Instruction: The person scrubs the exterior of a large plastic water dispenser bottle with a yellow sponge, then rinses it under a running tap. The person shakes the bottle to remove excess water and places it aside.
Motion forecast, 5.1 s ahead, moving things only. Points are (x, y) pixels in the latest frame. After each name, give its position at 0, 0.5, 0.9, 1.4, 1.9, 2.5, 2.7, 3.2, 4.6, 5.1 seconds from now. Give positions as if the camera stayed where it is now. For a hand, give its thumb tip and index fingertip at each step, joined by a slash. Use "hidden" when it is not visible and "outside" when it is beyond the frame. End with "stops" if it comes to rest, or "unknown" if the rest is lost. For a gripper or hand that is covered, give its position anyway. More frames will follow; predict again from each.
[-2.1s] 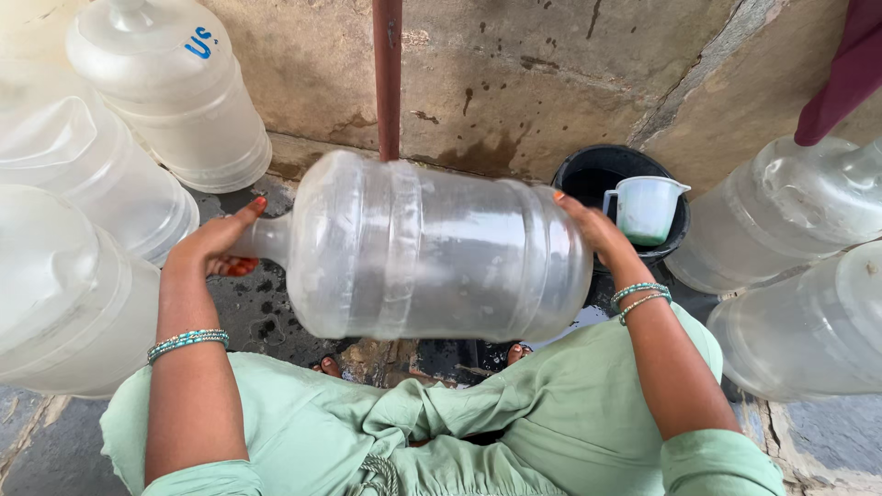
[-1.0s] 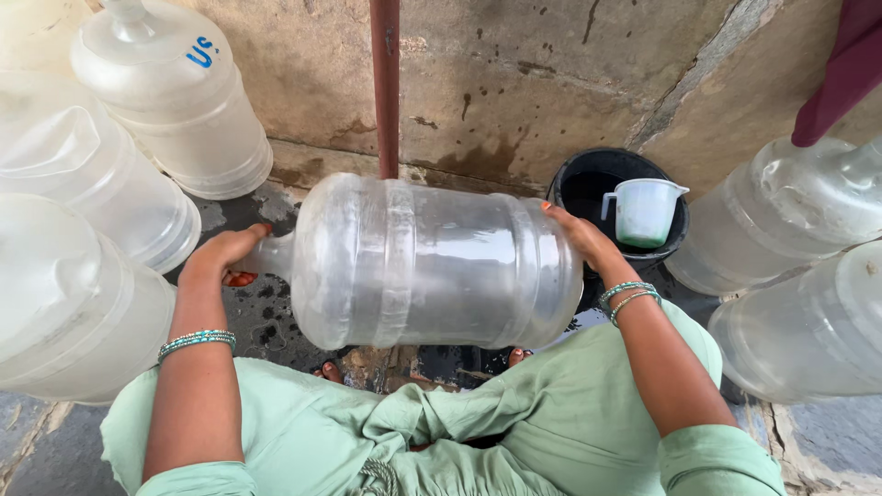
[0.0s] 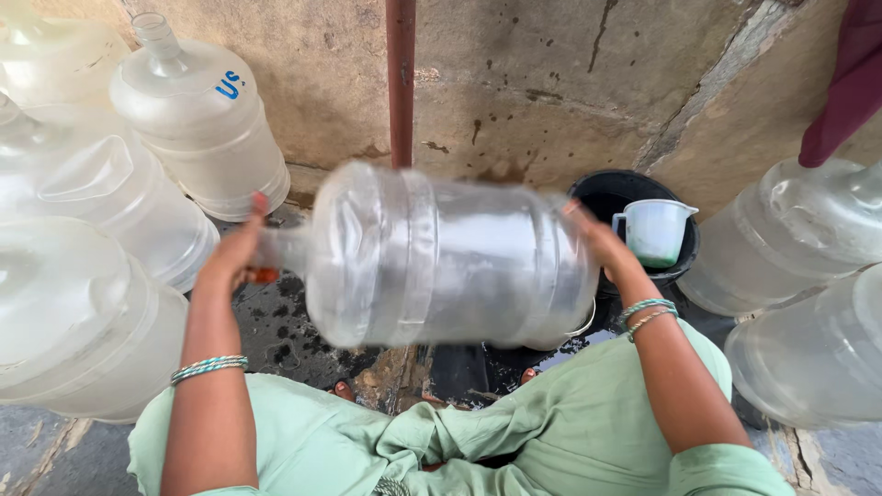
large clear plastic water bottle: (446, 259) (460, 135) (437, 174) (456, 181) (472, 153) (448, 175) (463, 140) (442, 206) (441, 213) (449, 168)
left hand: (258, 200)/(262, 239) (194, 189)/(187, 180) (223, 195)/(233, 192) (245, 205)/(233, 197) (205, 170)/(197, 160) (226, 201)/(217, 183) (177, 172)/(179, 175) (213, 173)/(252, 202) (248, 196)/(251, 196) (230, 175)/(230, 190)
right hand: (570, 209)/(566, 215) (677, 202)/(649, 162) (650, 188)/(614, 168) (615, 197)/(629, 161) (668, 199)/(641, 170) (619, 202)/(632, 164) (712, 202)/(687, 156) (626, 183)/(593, 178) (593, 197)/(586, 192) (662, 201)/(627, 172)

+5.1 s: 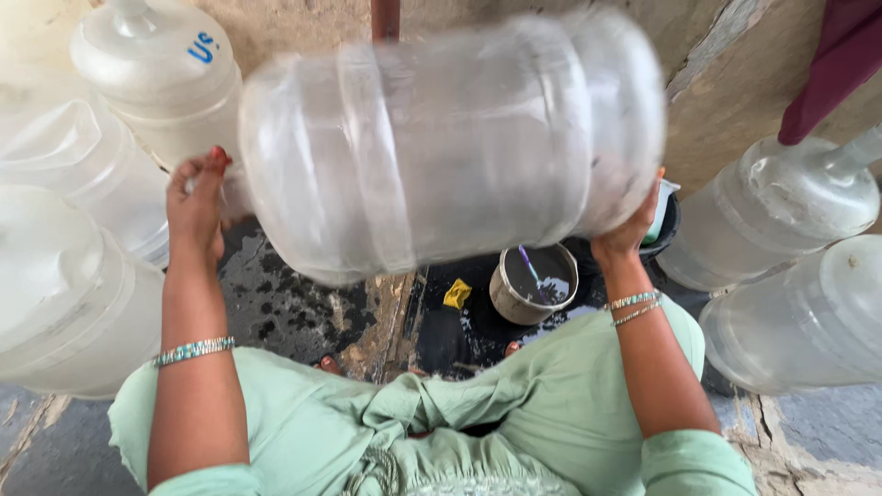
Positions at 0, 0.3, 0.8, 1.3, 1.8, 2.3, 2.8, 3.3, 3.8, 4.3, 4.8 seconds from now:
large clear plastic water bottle: (444, 145) (442, 238) (460, 115) (440, 207) (427, 158) (398, 195) (347, 223) (360, 250) (374, 83) (373, 220) (432, 123)
left hand: (217, 151)/(218, 167) (269, 187)/(265, 227) (176, 154)/(171, 123) (244, 168)/(250, 212) (163, 155)/(174, 132) unknown
right hand: (659, 178)/(624, 149) (575, 181)/(560, 197) (689, 175)/(655, 139) (619, 167)/(585, 171) (706, 170)/(669, 133) (625, 176)/(565, 161) (455, 219)/(472, 173) (317, 194)/(335, 144) (588, 102)/(614, 64) (534, 239)/(523, 247) (687, 146)/(664, 122)

